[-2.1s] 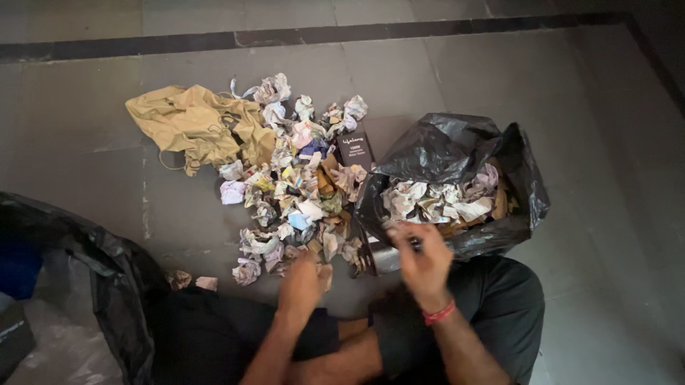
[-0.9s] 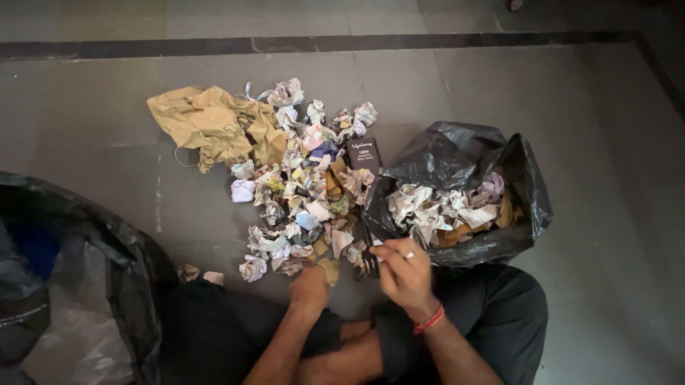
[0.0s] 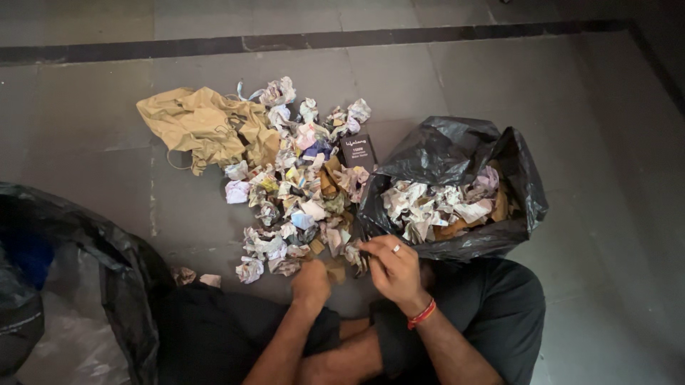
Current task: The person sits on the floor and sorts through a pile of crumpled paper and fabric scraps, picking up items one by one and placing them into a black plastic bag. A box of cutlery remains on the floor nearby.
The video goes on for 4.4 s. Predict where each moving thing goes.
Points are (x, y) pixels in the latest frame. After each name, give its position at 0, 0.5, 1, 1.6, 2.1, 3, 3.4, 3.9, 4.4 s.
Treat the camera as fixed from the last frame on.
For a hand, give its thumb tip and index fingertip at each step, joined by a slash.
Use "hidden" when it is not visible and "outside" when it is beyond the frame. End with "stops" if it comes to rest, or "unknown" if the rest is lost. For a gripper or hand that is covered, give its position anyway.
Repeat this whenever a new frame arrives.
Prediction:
brown cardboard scrap: (335, 271) (346, 272) (401, 227) (409, 228) (410, 231) (410, 231) (410, 231) hidden hidden
white paper scrap with colored print: hidden hidden hidden (333, 240) (338, 250) (349, 259) (347, 264) hidden hidden
left hand: (327, 281)/(323, 276) (336, 276)/(334, 277) (318, 245)/(311, 244) (336, 251)/(325, 243) (328, 254)/(328, 240) (333, 251)/(341, 245) (333, 258)/(337, 250) (333, 254)/(327, 248) (345, 263)/(338, 261)
right hand: (375, 253)/(365, 245) (366, 260)/(361, 244) (413, 232)/(409, 222) (422, 231)/(412, 218) (365, 253)/(365, 236) (362, 258)/(352, 249) (354, 258)/(352, 248) (411, 242)/(410, 237) (400, 230)/(397, 220)

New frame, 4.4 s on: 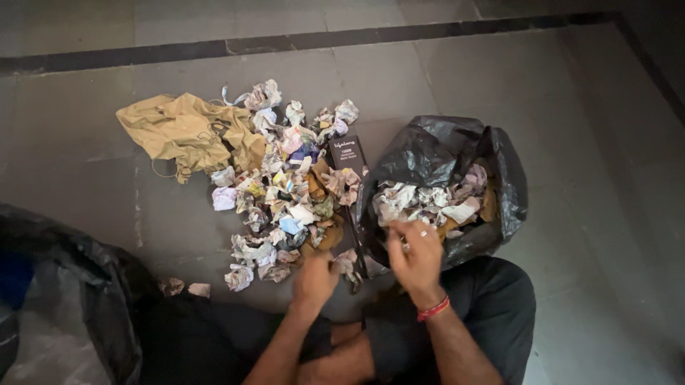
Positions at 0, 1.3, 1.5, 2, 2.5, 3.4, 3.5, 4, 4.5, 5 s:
crumpled beige newspaper scrap: (345, 262) (426, 221) (424, 223) hidden hidden hidden hidden hidden hidden hidden
small dark paper scrap: (354, 282) (352, 283) (347, 282) (349, 272) (337, 263) (419, 225) (418, 226) hidden hidden hidden
small whitish paper scrap: hidden hidden hidden hidden hidden (278, 237) (277, 237) (314, 249) (359, 243) (419, 217)
left hand: (337, 265)/(331, 263) (351, 282)/(352, 267) (339, 280)/(341, 274) (341, 273)/(341, 270) (333, 261)/(339, 264) (284, 233)/(275, 234) (284, 231)/(276, 233) (303, 247)/(310, 246) (315, 243)/(316, 240) (227, 268)/(221, 261)
right hand: (390, 231)/(387, 221) (421, 222)/(425, 217) (419, 228)/(416, 224) (404, 232)/(399, 224) (352, 271)/(342, 253) (409, 221)/(416, 204) (406, 221)/(412, 204) (343, 263)/(347, 243) (367, 244)/(371, 239) (408, 221)/(420, 208)

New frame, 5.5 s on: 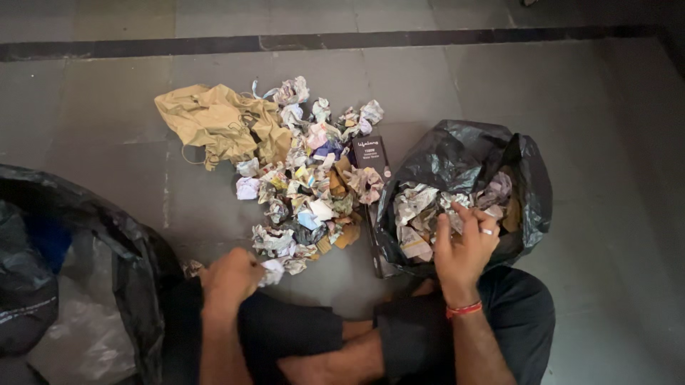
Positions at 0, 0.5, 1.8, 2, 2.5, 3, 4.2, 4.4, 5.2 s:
crumpled pale lavender paper: (270, 273) (356, 264) (415, 229) hidden hidden hidden hidden hidden hidden
crumpled white newspaper piece: (272, 240) (272, 240) (272, 235) (303, 241) (386, 256) (435, 220) hidden hidden hidden
crumpled off-white paper piece: hidden hidden hidden hidden hidden (273, 237) (340, 246) (350, 272) (425, 223)
left hand: (260, 272)/(256, 270) (342, 267)/(345, 266) (268, 239)/(260, 236) (294, 247)/(295, 238) (326, 248)/(331, 242) (277, 237)/(272, 228) (313, 241)/(317, 241) (335, 248)/(340, 248) (370, 242)/(363, 236)
right hand: (442, 218)/(454, 205) (352, 277)/(356, 252) (428, 232)/(427, 208) (380, 254)/(383, 234) (381, 258)/(385, 242) (419, 228)/(432, 214) (354, 272)/(363, 242) (356, 268)/(352, 253) (417, 241)/(418, 236)

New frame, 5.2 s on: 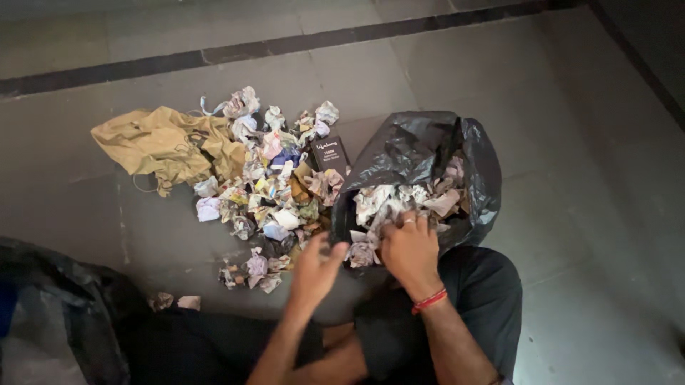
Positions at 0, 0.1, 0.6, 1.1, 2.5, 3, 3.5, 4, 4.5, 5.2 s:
black plastic garbage bag: (420, 185) (428, 187) (427, 187) (442, 183) (453, 186) (444, 187) stops
crumpled brown paper bag: (168, 147) (168, 147) (168, 147) (168, 147) (168, 147) (168, 147) (127, 120) (217, 179) (254, 262) (356, 204)
left hand: (342, 246)/(334, 240) (361, 239)/(355, 240) (356, 229)/(354, 233) (383, 217)/(379, 237) (359, 229)/(357, 248) (179, 147)/(121, 181) (100, 128)/(89, 136) (153, 212)/(153, 189) (252, 226)/(275, 204) (273, 265)/(192, 191)
right hand: (388, 238)/(388, 234) (395, 228)/(396, 225) (359, 234)/(358, 199) (379, 218)/(373, 196) (566, 179)/(562, 184) (499, 234)/(501, 220) (479, 249)/(490, 235) (302, 287)/(345, 186) (250, 331)/(263, 239) (354, 266)/(334, 258)

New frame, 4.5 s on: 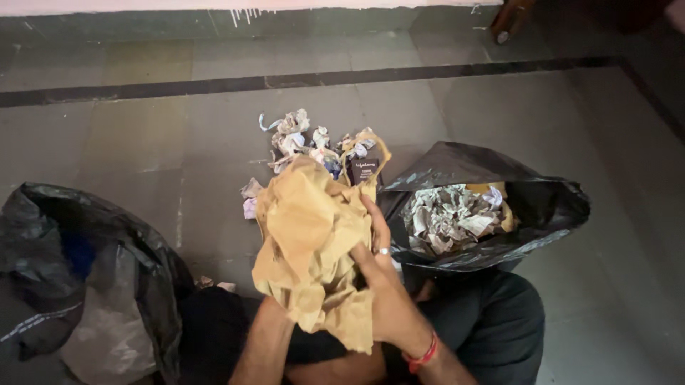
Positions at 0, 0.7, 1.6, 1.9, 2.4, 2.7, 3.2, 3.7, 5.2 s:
black plastic garbage bag: (477, 209) (477, 209) (477, 209) (477, 209) (477, 209) (496, 202) (495, 203) (488, 205) (488, 205)
crumpled brown paper bag: (316, 251) (397, 219) (362, 204) (396, 217) (586, 226) (492, 269) (502, 175) (506, 178) (505, 188)
left hand: (306, 226)/(325, 209) (333, 254)/(271, 186) (346, 234)/(337, 203) (374, 271)/(371, 231) (454, 204)/(428, 154) (412, 155)/(408, 154) (449, 137)/(436, 144) (505, 240)/(520, 205) (510, 250)/(517, 218)
right hand: (310, 308)/(332, 228) (389, 277)/(370, 267) (378, 308)/(435, 208) (387, 317)/(424, 223) (596, 292)/(578, 224) (516, 295)/(499, 287) (488, 205)/(514, 181) (488, 214)/(507, 201) (543, 243)/(556, 221)

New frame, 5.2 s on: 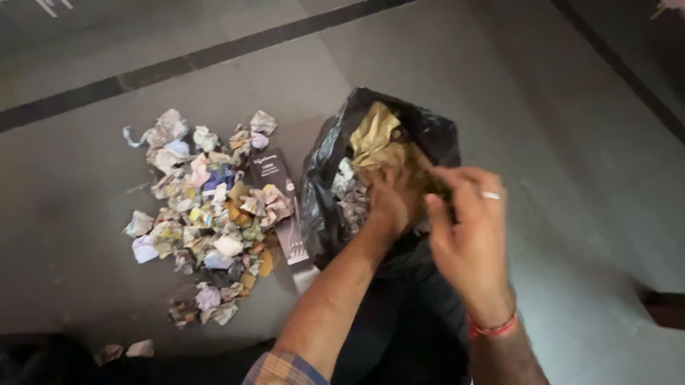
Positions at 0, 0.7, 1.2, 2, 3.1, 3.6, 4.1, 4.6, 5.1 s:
black plastic garbage bag: (380, 176) (387, 180) (374, 189) (369, 159) (320, 232) stops
crumpled brown paper bag: (387, 152) (373, 149) (363, 155) (311, 237) stops
pile of crumpled paper scraps: (207, 212) (207, 212) (207, 212) (207, 212) (207, 212) (227, 217) (252, 259) (241, 275) (223, 275)
left hand: (426, 201)/(426, 168) (362, 90)/(357, 79) (347, 94)/(340, 92) (278, 222)/(259, 200) (209, 276)/(166, 280) (212, 267)/(168, 275) (214, 159)/(198, 137) (214, 229)/(211, 211) (174, 266)/(141, 279)
right hand: (435, 202)/(443, 176) (351, 172)/(360, 143) (355, 174)/(363, 141) (401, 103)/(422, 65) (256, 311)/(257, 277) (239, 157)/(261, 138) (273, 136)/(283, 129) (241, 214)/(248, 199) (265, 224)/(252, 207)

